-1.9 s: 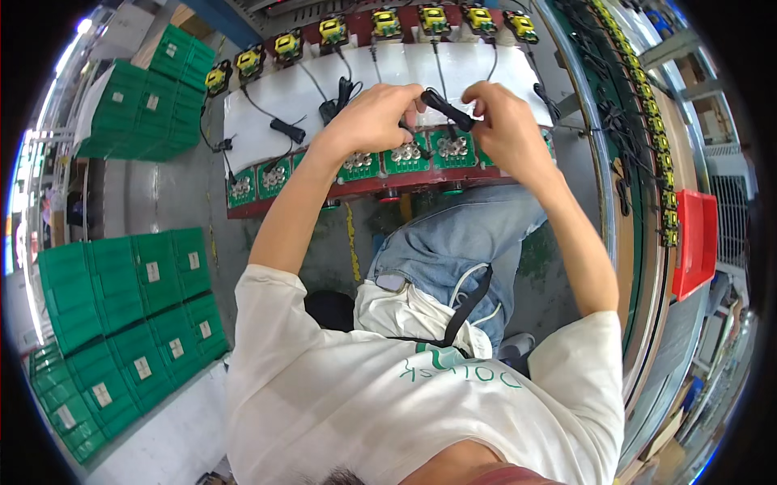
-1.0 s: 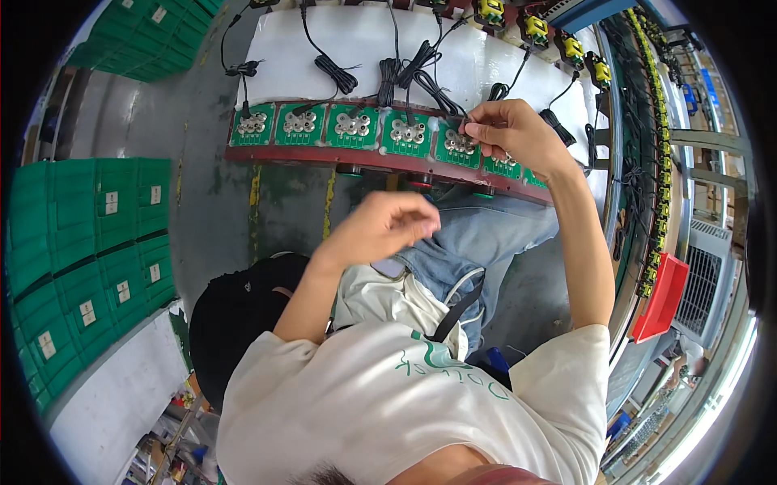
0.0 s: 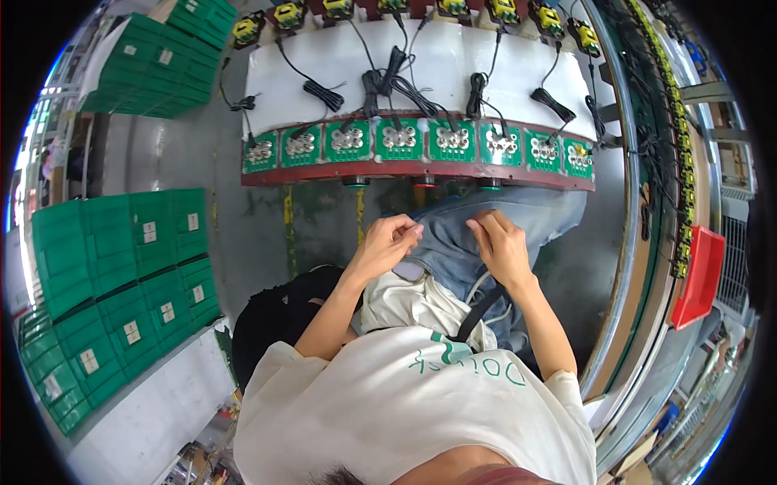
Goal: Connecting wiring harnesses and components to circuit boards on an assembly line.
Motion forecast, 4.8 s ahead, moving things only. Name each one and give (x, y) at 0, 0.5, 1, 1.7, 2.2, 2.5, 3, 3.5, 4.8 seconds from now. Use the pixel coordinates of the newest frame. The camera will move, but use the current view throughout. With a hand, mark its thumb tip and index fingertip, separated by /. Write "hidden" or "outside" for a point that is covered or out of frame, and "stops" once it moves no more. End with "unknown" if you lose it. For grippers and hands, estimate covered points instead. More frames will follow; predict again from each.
yellow power board with black cable: (248, 30) (248, 30) (248, 30) (248, 30) (251, 30) (221, 37) (259, 32) (266, 16) (624, 287)
yellow power board with black cable: (289, 15) (289, 15) (289, 15) (289, 15) (293, 15) (285, 16) (285, 16) (284, 21) (616, 320)
yellow power board with black cable: (338, 6) (338, 6) (338, 6) (338, 6) (338, 6) (338, 6) (338, 6) (337, 12) (656, 367)
yellow power board with black cable: (392, 4) (392, 4) (392, 4) (392, 4) (392, 4) (392, 4) (401, 8) hidden (647, 374)
left hand: (417, 232)/(417, 238) (344, 151)/(338, 152) (358, 119)/(335, 126) (262, 118)/(249, 140) (260, 130)/(251, 149) (192, 69)/(183, 119) (275, 10)/(276, 17) (301, 10)/(286, 16) (613, 309)/(627, 287)
right hand: (474, 227)/(476, 227) (463, 199)/(473, 204) (394, 126)/(421, 125) (301, 131)/(339, 127) (302, 136)/(307, 139) (272, 125)/(279, 126) (414, 11)/outside (366, 26)/outside (642, 357)/(669, 361)

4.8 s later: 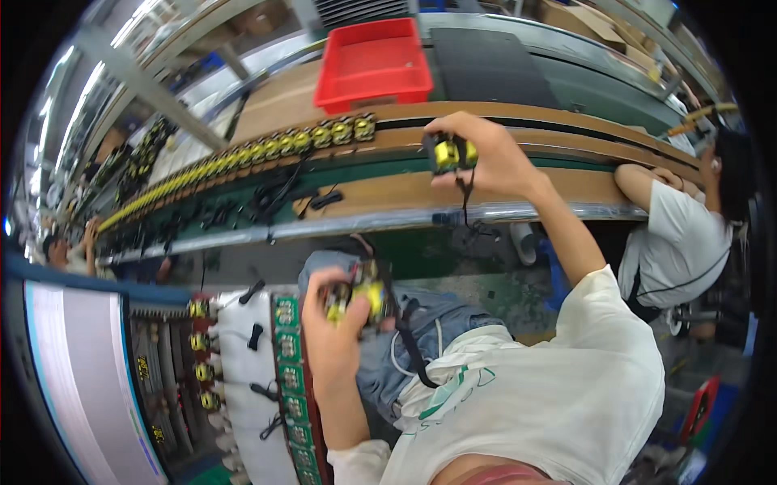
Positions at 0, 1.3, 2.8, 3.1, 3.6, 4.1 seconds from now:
yellow power board with black cable: (340, 303) (416, 120) (607, 136) (607, 136) (607, 136) hidden
yellow power board with black cable: (371, 303) (439, 124) (621, 139) (621, 139) (621, 139) hidden
yellow power board with black cable: (444, 154) (461, 125) (632, 142) (632, 142) (632, 142) hidden
yellow power board with black cable: (464, 152) (475, 130) (641, 147) (641, 147) (641, 147) hidden
yellow power board with black cable: (363, 127) (363, 127) (363, 127) (448, 120) (473, 110) (430, 172)
yellow power board with black cable: (342, 131) (342, 131) (342, 131) (428, 121) (457, 121) (437, 189)
yellow power board with black cable: (322, 136) (322, 136) (322, 136) (406, 121) (438, 120) (353, 260)
yellow power board with black cable: (302, 141) hidden (305, 141) (382, 124) (417, 109) (333, 253)
left hand: (365, 305)/(347, 282) (416, 120)/(401, 123) (296, 150)/(294, 138) (370, 135)/(372, 133) (433, 116)/(415, 104) (336, 265)/(325, 227)
right hand: (440, 181)/(431, 133) (480, 155)/(465, 113) (509, 125)/(509, 117) (448, 114)/(463, 107) (452, 113)/(473, 103) (434, 167)/(409, 141)

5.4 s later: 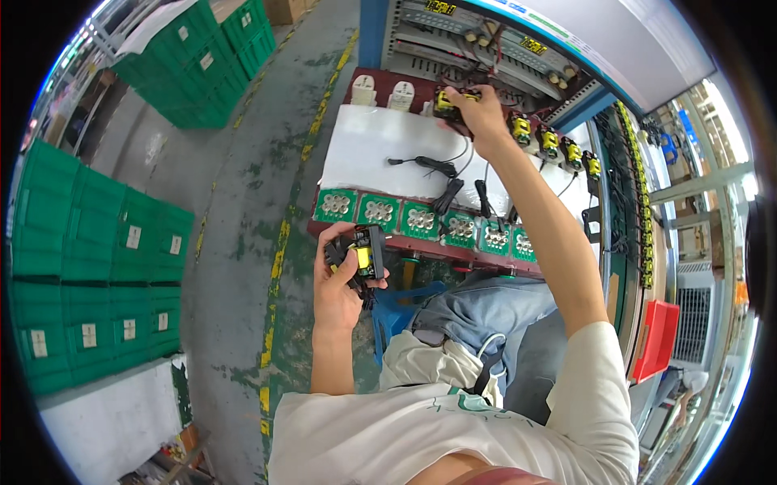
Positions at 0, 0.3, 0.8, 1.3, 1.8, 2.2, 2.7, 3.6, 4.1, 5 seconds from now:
yellow power board with black cable: (469, 97) (481, 89) (464, 112) (474, 114) stops
yellow power board with black cable: (367, 252) (361, 251) (360, 189) (379, 89) (393, 97) stops
yellow power board with black cable: (342, 250) (338, 247) (330, 187) (354, 84) (368, 85) (342, 79) (333, 79) (355, 90) stops
left hand: (357, 254)/(348, 226) (350, 251)/(343, 225) (336, 184)/(330, 168) (363, 76)/(355, 76) (381, 78)/(368, 77) (356, 65)/(333, 76) (346, 64)/(326, 83) (405, 171)/(399, 159) (407, 180)/(413, 177) (392, 231)/(402, 225)
right hand: (451, 92)/(467, 93) (467, 88)/(481, 103) (452, 98)/(471, 111) (538, 241)/(539, 224) (518, 308)/(518, 295) (492, 335)/(490, 326) (497, 335)/(494, 326) (497, 324)/(495, 320) (429, 229)/(433, 218) (456, 249)/(455, 248)

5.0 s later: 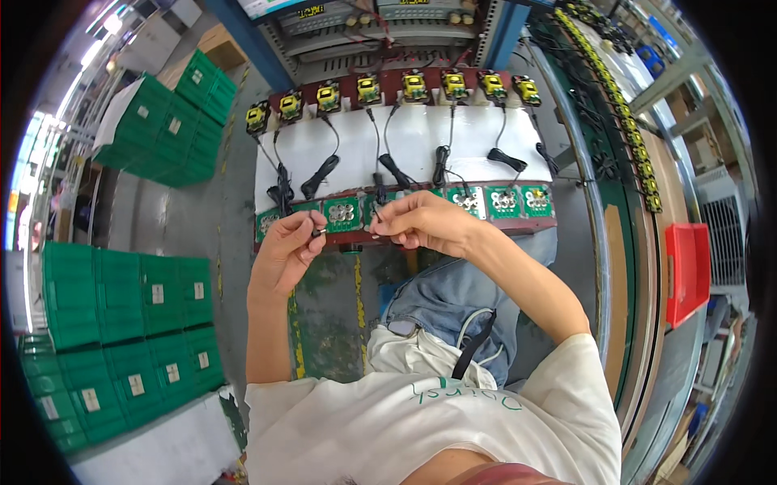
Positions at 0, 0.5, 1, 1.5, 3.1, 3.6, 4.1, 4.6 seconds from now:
left hand: (308, 229)/(319, 221) (281, 204)/(289, 191) (333, 195)/(336, 195) (339, 196)/(338, 196) (299, 234)/(290, 232) (295, 258)/(281, 254) (279, 247)/(268, 244) (259, 229)/(253, 225)
right hand: (381, 227)/(380, 227) (367, 154)/(364, 158) (373, 187)/(392, 190) (371, 194)/(391, 199) (361, 199)/(377, 197) (277, 198)/(287, 212) (288, 186)/(307, 180) (287, 192)/(285, 171)

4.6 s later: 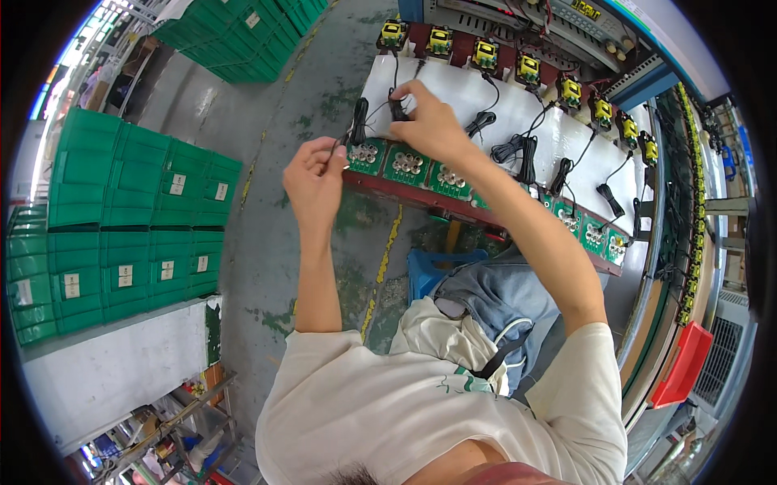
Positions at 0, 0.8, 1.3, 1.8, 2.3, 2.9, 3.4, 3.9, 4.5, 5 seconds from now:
left hand: (345, 155)/(339, 147) (435, 171)/(435, 152) (343, 125)/(359, 116) (356, 110)/(362, 105) (348, 169)/(342, 171) (379, 157)/(377, 148) (356, 134)/(358, 127) (355, 137)/(358, 126) (356, 141)/(358, 127) (344, 212)/(361, 206)
right hand: (396, 127)/(398, 104) (434, 140)/(425, 128) (414, 110)/(424, 88) (426, 86)/(422, 96) (477, 161)/(486, 160) (425, 150)/(433, 158) (405, 144)/(409, 151) (406, 149)/(412, 146) (498, 285)/(498, 279) (526, 328)/(527, 324)

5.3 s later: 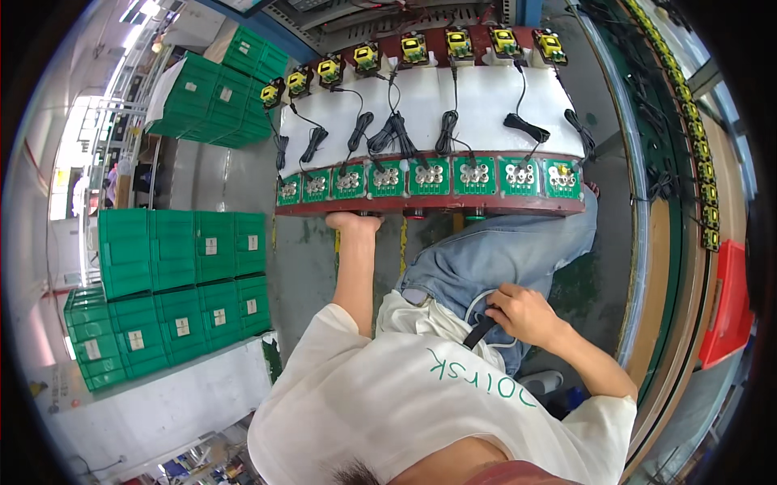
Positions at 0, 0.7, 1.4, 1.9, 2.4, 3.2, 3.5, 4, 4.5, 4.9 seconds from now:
yellow power board with black cable: (414, 48) (414, 48) (414, 48) (414, 48) (414, 48) (413, 52) (405, 27) (423, 37) (660, 161) (692, 356)
yellow power board with black cable: (459, 44) (459, 44) (459, 46) (463, 43) (463, 43) (463, 43) (463, 43) (448, 48) (701, 247) (679, 376)
yellow power board with black cable: (504, 42) (504, 42) (504, 42) (504, 42) (506, 52) (501, 48) (507, 53) (648, 91) (660, 412) (656, 397)
yellow power board with black cable: (549, 46) (549, 46) (549, 46) (549, 46) (553, 53) (545, 34) (517, 44) (625, 78) (662, 432) (658, 424)
left hand: (336, 193)/(348, 177) (436, 154)/(419, 132) (424, 158)/(427, 130) (498, 125)/(491, 105) (536, 158)/(533, 130) (434, 51)/(411, 39) (435, 37)/(418, 31) (439, 37)/(430, 29) (676, 201)/(692, 156) (688, 379)/(692, 369)
right hand: (496, 308)/(499, 304) (469, 151)/(489, 158) (469, 163)/(484, 167) (532, 162)/(557, 177) (574, 162)/(588, 181) (527, 29)/(540, 33) (495, 36)/(519, 39) (649, 80)/(653, 68) (675, 406)/(667, 404) (667, 404)/(650, 410)

